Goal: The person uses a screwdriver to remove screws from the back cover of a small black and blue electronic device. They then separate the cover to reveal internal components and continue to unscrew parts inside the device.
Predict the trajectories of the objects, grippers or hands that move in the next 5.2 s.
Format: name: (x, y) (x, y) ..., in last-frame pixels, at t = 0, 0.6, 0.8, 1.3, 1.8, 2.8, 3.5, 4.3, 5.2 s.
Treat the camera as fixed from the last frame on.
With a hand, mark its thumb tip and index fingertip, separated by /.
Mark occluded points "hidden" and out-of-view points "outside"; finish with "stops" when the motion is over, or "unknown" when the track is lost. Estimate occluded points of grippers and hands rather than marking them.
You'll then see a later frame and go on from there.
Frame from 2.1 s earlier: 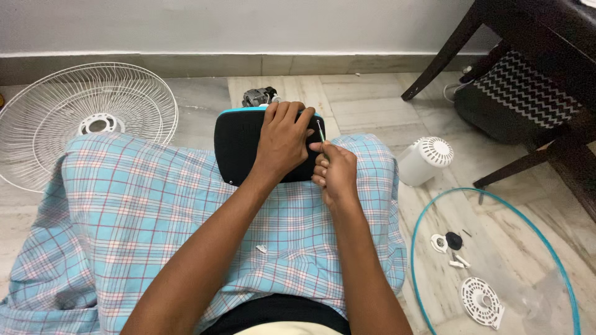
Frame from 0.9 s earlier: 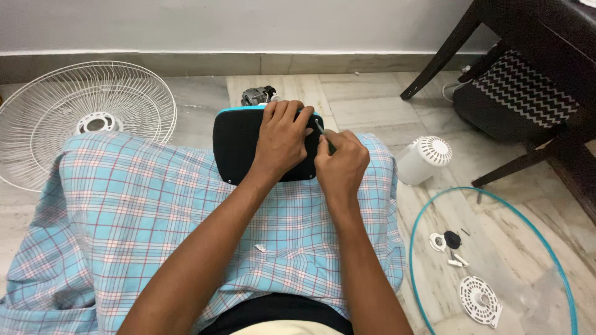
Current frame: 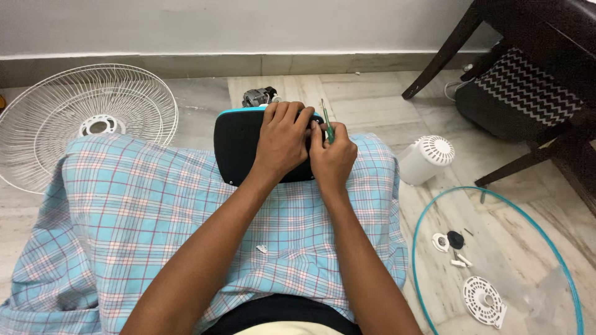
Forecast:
green-handled screwdriver: (329, 128) (326, 121) (325, 120) (323, 122) (324, 121) (325, 123) (327, 124) (333, 128) (359, 162)
left hand: (310, 129)/(310, 111) (310, 129)/(310, 110) (311, 129)/(311, 110) (313, 127)/(311, 111) (315, 127)/(311, 112) (310, 128)/(311, 111) (314, 126)/(310, 111) (317, 135)/(321, 128) (346, 149)/(344, 140)
right hand: (315, 123)/(322, 129) (317, 117)/(322, 126) (317, 120)/(323, 126) (315, 122)/(320, 130) (315, 121)/(321, 130) (316, 120)/(325, 128) (315, 123)/(323, 127) (328, 132)/(324, 142) (372, 152)/(359, 148)

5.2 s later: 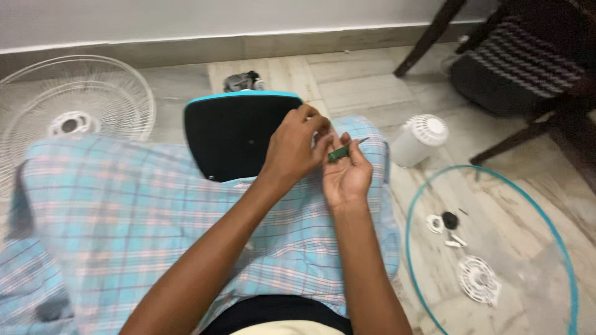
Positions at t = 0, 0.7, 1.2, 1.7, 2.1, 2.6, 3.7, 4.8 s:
black and blue fan base: (244, 135) (244, 135) (244, 135) (244, 135) (244, 135) (244, 135) (240, 130) (246, 97)
green-handled screwdriver: (345, 151) (414, 188) (454, 233) (448, 239) (447, 238) (444, 235) (315, 131) (311, 140)
left hand: (328, 139)/(326, 129) (385, 138)/(387, 147) (419, 178)/(413, 190) (409, 196)/(403, 212) (405, 194)/(402, 209) (415, 191)/(411, 205) (201, 139)/(186, 135) (243, 52)/(224, 30)
right hand: (358, 140)/(344, 136) (431, 181)/(418, 178) (469, 229)/(456, 222) (462, 237)/(449, 229) (460, 235)/(447, 227) (457, 231)/(445, 223) (313, 121)/(306, 126) (281, 143)/(299, 139)

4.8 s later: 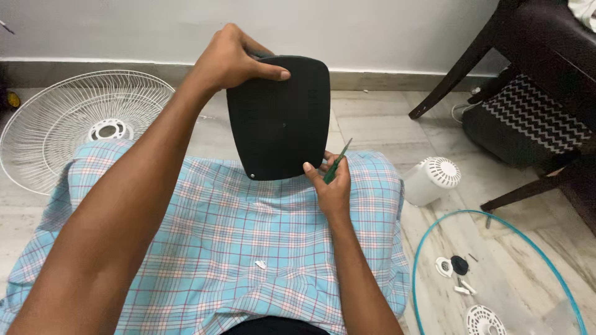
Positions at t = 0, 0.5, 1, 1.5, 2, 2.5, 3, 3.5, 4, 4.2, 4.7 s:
black and blue fan base: (279, 118) (291, 143) (306, 164) (303, 168) (288, 167) (285, 173) stops
green-handled screwdriver: (336, 164) (336, 172) (381, 175) (374, 178) (357, 164) (360, 167) (359, 175) (355, 171) (348, 165) (342, 163) (347, 166)
left hand: (283, 77)/(267, 56) (319, 118)/(315, 94) (358, 173)/(368, 145) (314, 160)/(291, 136) (309, 160)/(273, 137) (335, 166)/(313, 143) stops
right hand: (307, 164)/(324, 162) (311, 169)/(326, 167) (352, 175)/(370, 180) (349, 178)/(365, 184) (336, 172)/(352, 176) (351, 159)/(357, 168) (353, 168)/(352, 163) (349, 164)/(352, 172) (346, 162)/(346, 171) (343, 166)/(342, 161) (351, 161)/(346, 176)

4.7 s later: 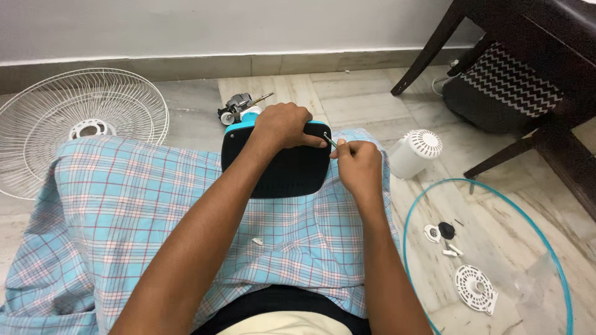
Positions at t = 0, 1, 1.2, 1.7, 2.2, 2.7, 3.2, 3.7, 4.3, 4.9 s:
green-handled screwdriver: (336, 146) (344, 152) (343, 152) (340, 152) (332, 145) (330, 144) (337, 158) (335, 156) (337, 151) (339, 146)
left hand: (325, 150)/(301, 132) (324, 152)/(301, 133) (324, 152)/(301, 133) (324, 152)/(302, 132) (324, 152)/(302, 132) (324, 152)/(302, 132) (323, 151)/(301, 133) (322, 149)/(304, 130) (321, 150)/(302, 131) (324, 135)/(328, 136)
right hand: (340, 140)/(336, 156) (337, 144)/(337, 146) (335, 144)/(335, 146) (334, 142)/(334, 154) (333, 147)/(336, 156) (331, 144)/(335, 163) (335, 154)/(327, 153) (333, 144)/(320, 144) (326, 146)/(333, 151) (332, 142)/(335, 141)

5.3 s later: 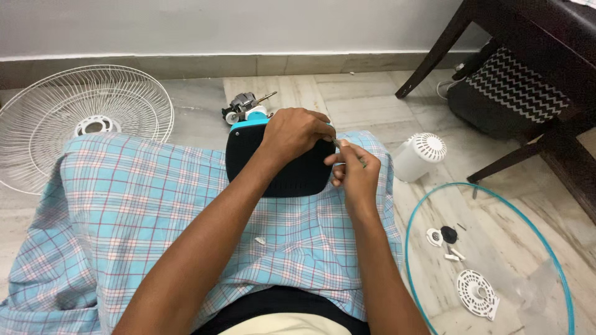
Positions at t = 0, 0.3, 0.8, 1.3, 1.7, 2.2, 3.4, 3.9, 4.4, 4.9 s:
green-handled screwdriver: (354, 156) (351, 155) (349, 157) (346, 158) (343, 157) (337, 155) (347, 154) (341, 154) stops
left hand: (327, 134)/(331, 136) (324, 152)/(324, 116) (325, 155)/(309, 130) (325, 156)/(307, 132) (325, 156)/(307, 133) (324, 156)/(306, 135) (325, 152)/(314, 114) stops
right hand: (342, 140)/(332, 143) (344, 144)/(332, 151) (343, 149)/(332, 152) (339, 146)/(330, 156) (335, 143)/(336, 164) (329, 146)/(335, 155) (341, 139)/(344, 160) (332, 144)/(338, 160) (332, 142)/(338, 163) (330, 149)/(337, 156)

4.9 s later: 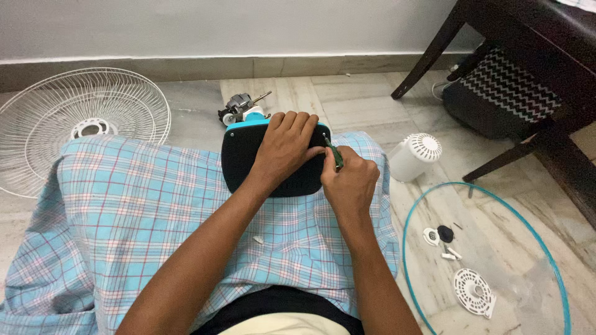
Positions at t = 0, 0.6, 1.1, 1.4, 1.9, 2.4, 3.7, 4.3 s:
right hand: (330, 151)/(337, 158) (334, 146)/(340, 161) (337, 160)/(328, 155) (340, 154)/(338, 147) (338, 152)/(335, 144) (333, 154)/(334, 145) (329, 148)/(334, 166) (334, 145)/(337, 166)

